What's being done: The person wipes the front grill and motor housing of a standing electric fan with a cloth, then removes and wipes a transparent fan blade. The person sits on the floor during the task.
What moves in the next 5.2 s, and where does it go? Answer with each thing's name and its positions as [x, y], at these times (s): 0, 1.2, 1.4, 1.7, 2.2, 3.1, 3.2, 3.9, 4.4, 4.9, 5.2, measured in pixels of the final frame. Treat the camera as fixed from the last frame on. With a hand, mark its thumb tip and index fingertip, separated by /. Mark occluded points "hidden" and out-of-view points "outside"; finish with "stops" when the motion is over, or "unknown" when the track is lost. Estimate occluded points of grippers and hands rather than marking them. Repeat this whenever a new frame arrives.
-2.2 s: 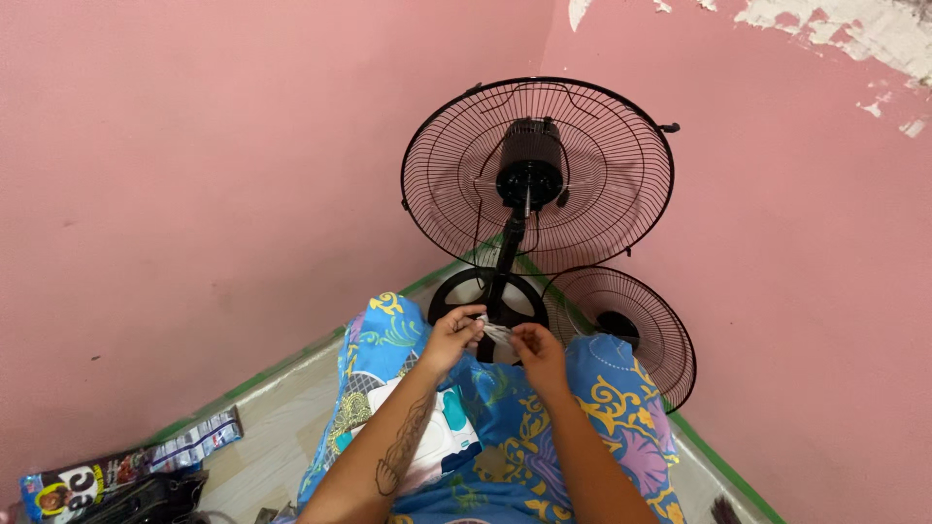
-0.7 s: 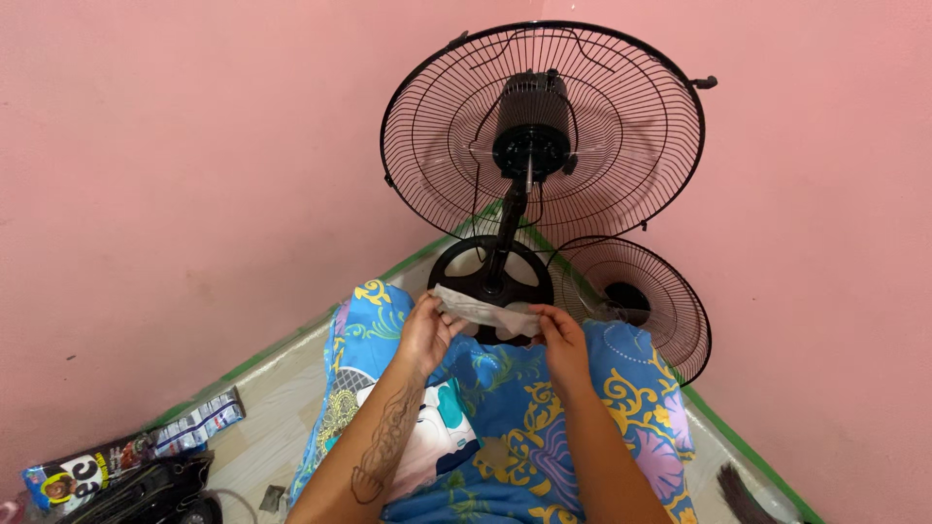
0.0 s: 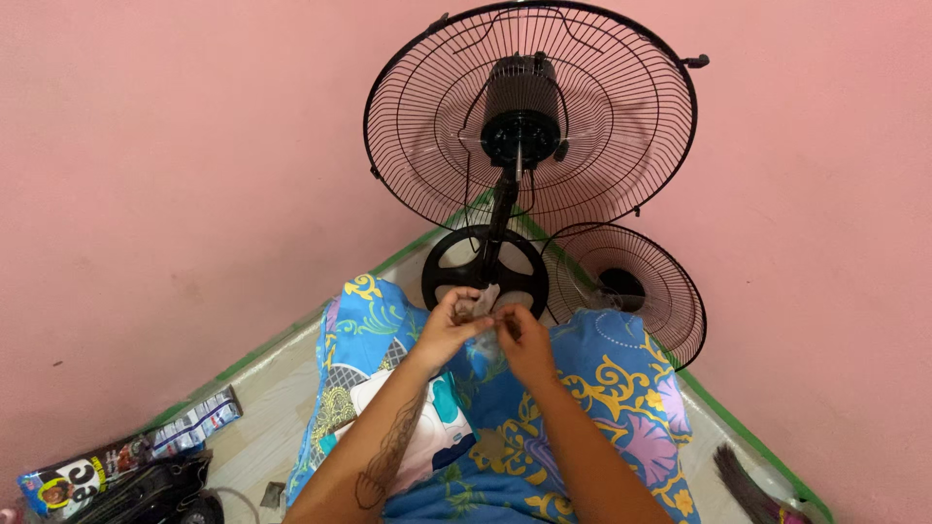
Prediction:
white wet wipe cloth: [482, 304] [495, 316] [491, 307] [491, 305] [501, 306] [500, 315] [496, 307] [492, 308] [499, 311] stops
left hand: [486, 320]/[480, 297] [470, 309]/[483, 299] [463, 294]/[468, 288] [463, 295]/[459, 286] [479, 304]/[484, 303] [475, 306]/[479, 305] [473, 302]/[475, 301] [475, 305]/[476, 299] [477, 317]/[475, 290] [473, 319]/[470, 282] [481, 317]/[474, 283]
right hand: [496, 324]/[498, 318] [528, 312]/[522, 316] [520, 316]/[513, 319] [522, 314]/[511, 316] [521, 323]/[514, 321] [521, 311]/[524, 295] [516, 316]/[521, 296] [516, 314]/[521, 308] [513, 321]/[520, 292] [514, 326]/[513, 303] [524, 311]/[519, 292]

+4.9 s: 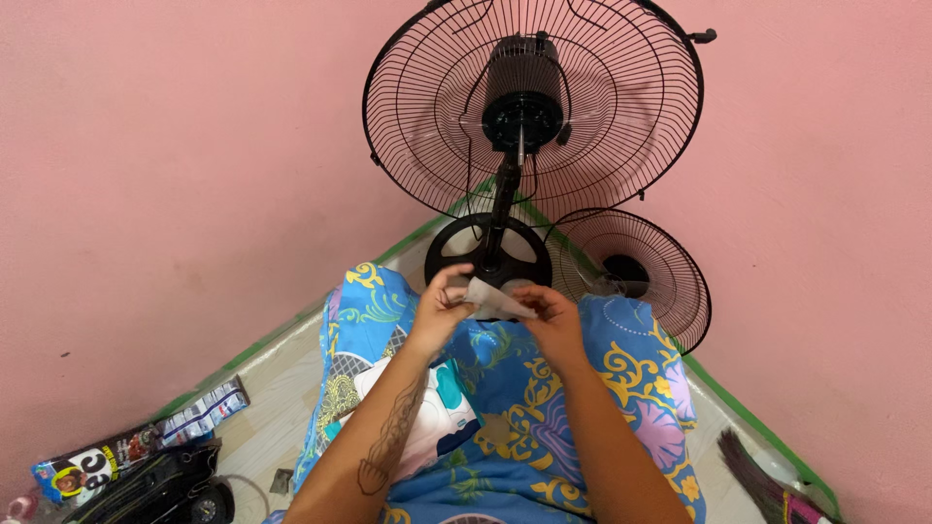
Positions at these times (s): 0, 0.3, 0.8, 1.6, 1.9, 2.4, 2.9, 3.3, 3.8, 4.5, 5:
white wet wipe cloth: [497, 301] [499, 303] [504, 306] [497, 298] [496, 299] [496, 300] [499, 311] [499, 310] [529, 321] [617, 407] [627, 405]
left hand: [475, 307]/[471, 271] [482, 305]/[475, 271] [488, 313]/[486, 291] [482, 305]/[483, 287] [481, 305]/[482, 284] [480, 301]/[479, 293] [487, 310]/[480, 290] [485, 312]/[484, 288] [498, 311]/[506, 302] [589, 389]/[586, 377] [588, 348]/[585, 338]
right hand: [516, 314]/[515, 290] [526, 299]/[521, 280] [507, 321]/[526, 273] [512, 310]/[518, 291] [513, 308]/[520, 290] [517, 306]/[516, 299] [516, 305]/[517, 288] [512, 314]/[516, 293] [552, 313]/[549, 305] [644, 408]/[655, 387] [689, 380]/[691, 366]

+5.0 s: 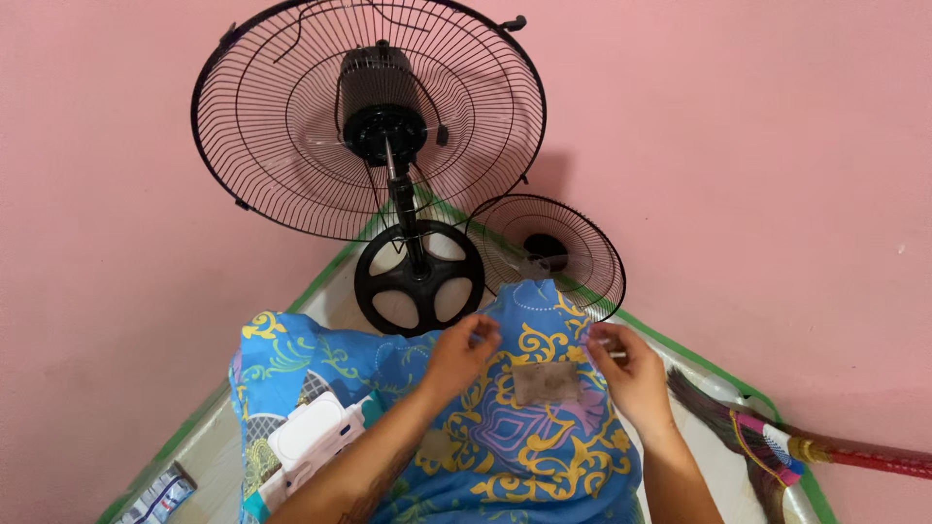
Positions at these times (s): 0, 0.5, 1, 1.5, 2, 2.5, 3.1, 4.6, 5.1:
transparent three-blade fan propeller: [527, 277] [527, 277] [527, 277] [538, 282] [530, 284] [517, 289] [524, 284] [427, 229] [397, 216]
left hand: [498, 339]/[496, 328] [498, 282]/[496, 264] [497, 273]/[488, 255] [487, 288]/[471, 263] [495, 289]/[479, 260] [473, 280]/[481, 255] [457, 286]/[462, 278] [326, 402]/[301, 389] [348, 314]/[325, 265]
right hand: [592, 344]/[593, 329] [592, 303]/[600, 283] [561, 295]/[570, 271] [565, 303]/[573, 265] [568, 291]/[565, 285] [558, 297]/[542, 290] [582, 282]/[564, 276] [580, 242]/[566, 220] [494, 285]/[487, 266]

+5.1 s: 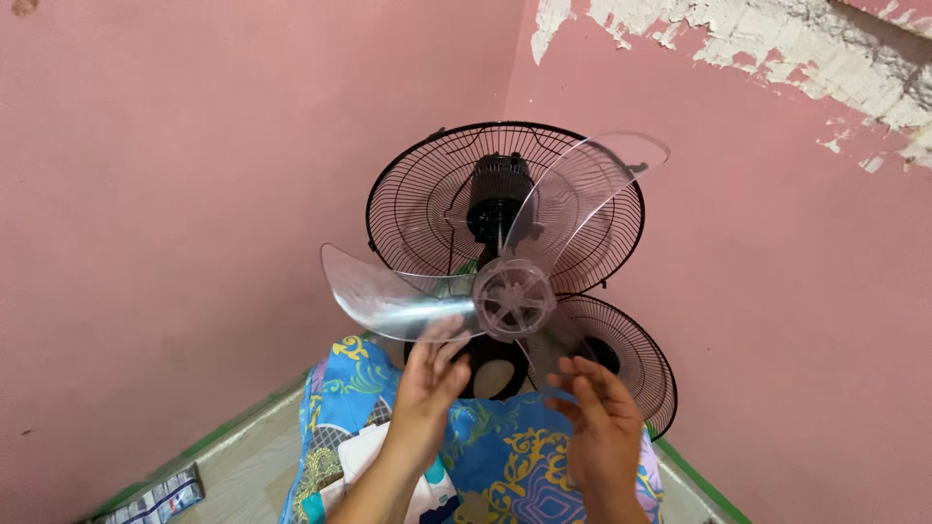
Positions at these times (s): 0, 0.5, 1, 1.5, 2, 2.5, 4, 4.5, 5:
white wet wipe cloth: [603, 473] [603, 473] [603, 473] [595, 486] [641, 374] [607, 313] [578, 329] [578, 328] [649, 326]
transparent three-blade fan propeller: [513, 298] [489, 294] [461, 300] [468, 340] [482, 363] [494, 369] [491, 374] [491, 379] [496, 383]
left hand: [465, 369]/[449, 322] [479, 312]/[473, 288] [448, 315]/[447, 294] [452, 357]/[451, 334] [466, 381]/[468, 355] [477, 388]/[481, 360] [474, 394]/[472, 361] stops
right hand: [583, 382]/[579, 363] [538, 375]/[536, 359] [603, 419]/[600, 402] [599, 508]/[593, 472] [649, 385]/[648, 372] [595, 338]/[603, 309] [585, 378]/[567, 328] [593, 376]/[569, 325] [627, 362]/[639, 320]

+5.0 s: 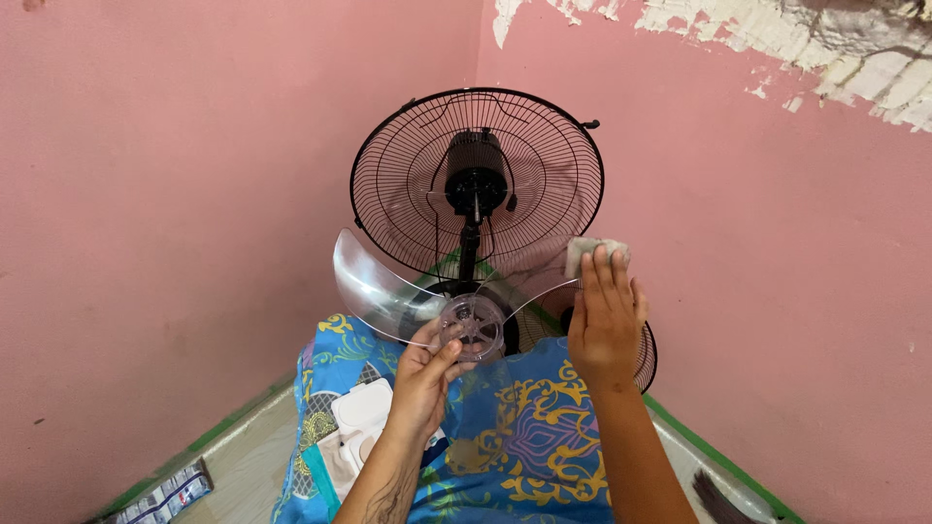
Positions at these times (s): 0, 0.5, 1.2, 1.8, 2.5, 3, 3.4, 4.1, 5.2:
white wet wipe cloth: [596, 256] [529, 284] [520, 291] [593, 263] [527, 300] [595, 269] [612, 268] [557, 275] [577, 276]
right hand: [582, 293]/[589, 255] [535, 327]/[522, 285] [539, 329]/[514, 293] [584, 301]/[588, 262] [533, 351]/[514, 305] [558, 310]/[588, 267] [582, 302]/[599, 266] [522, 307]/[535, 286] [577, 277]/[588, 272]

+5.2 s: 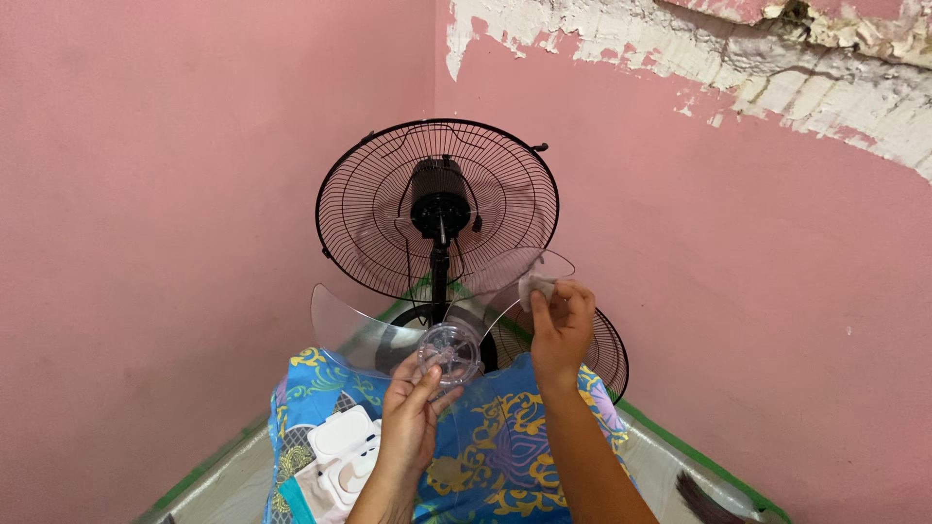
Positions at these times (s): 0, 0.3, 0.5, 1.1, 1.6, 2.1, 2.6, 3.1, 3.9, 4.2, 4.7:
white wet wipe cloth: [537, 291] [543, 295] [562, 300] [544, 275] [485, 315] [544, 275] [507, 278] [459, 311] [463, 325] [462, 322] [451, 319]
right hand: [538, 292]/[548, 286] [542, 296]/[549, 288] [557, 301]/[576, 288] [540, 288]/[541, 277] [487, 339]/[477, 320] [520, 318]/[550, 276] [498, 324]/[511, 275] [486, 343]/[454, 310] [465, 344]/[460, 328] [470, 342]/[464, 324] [461, 332]/[450, 321]

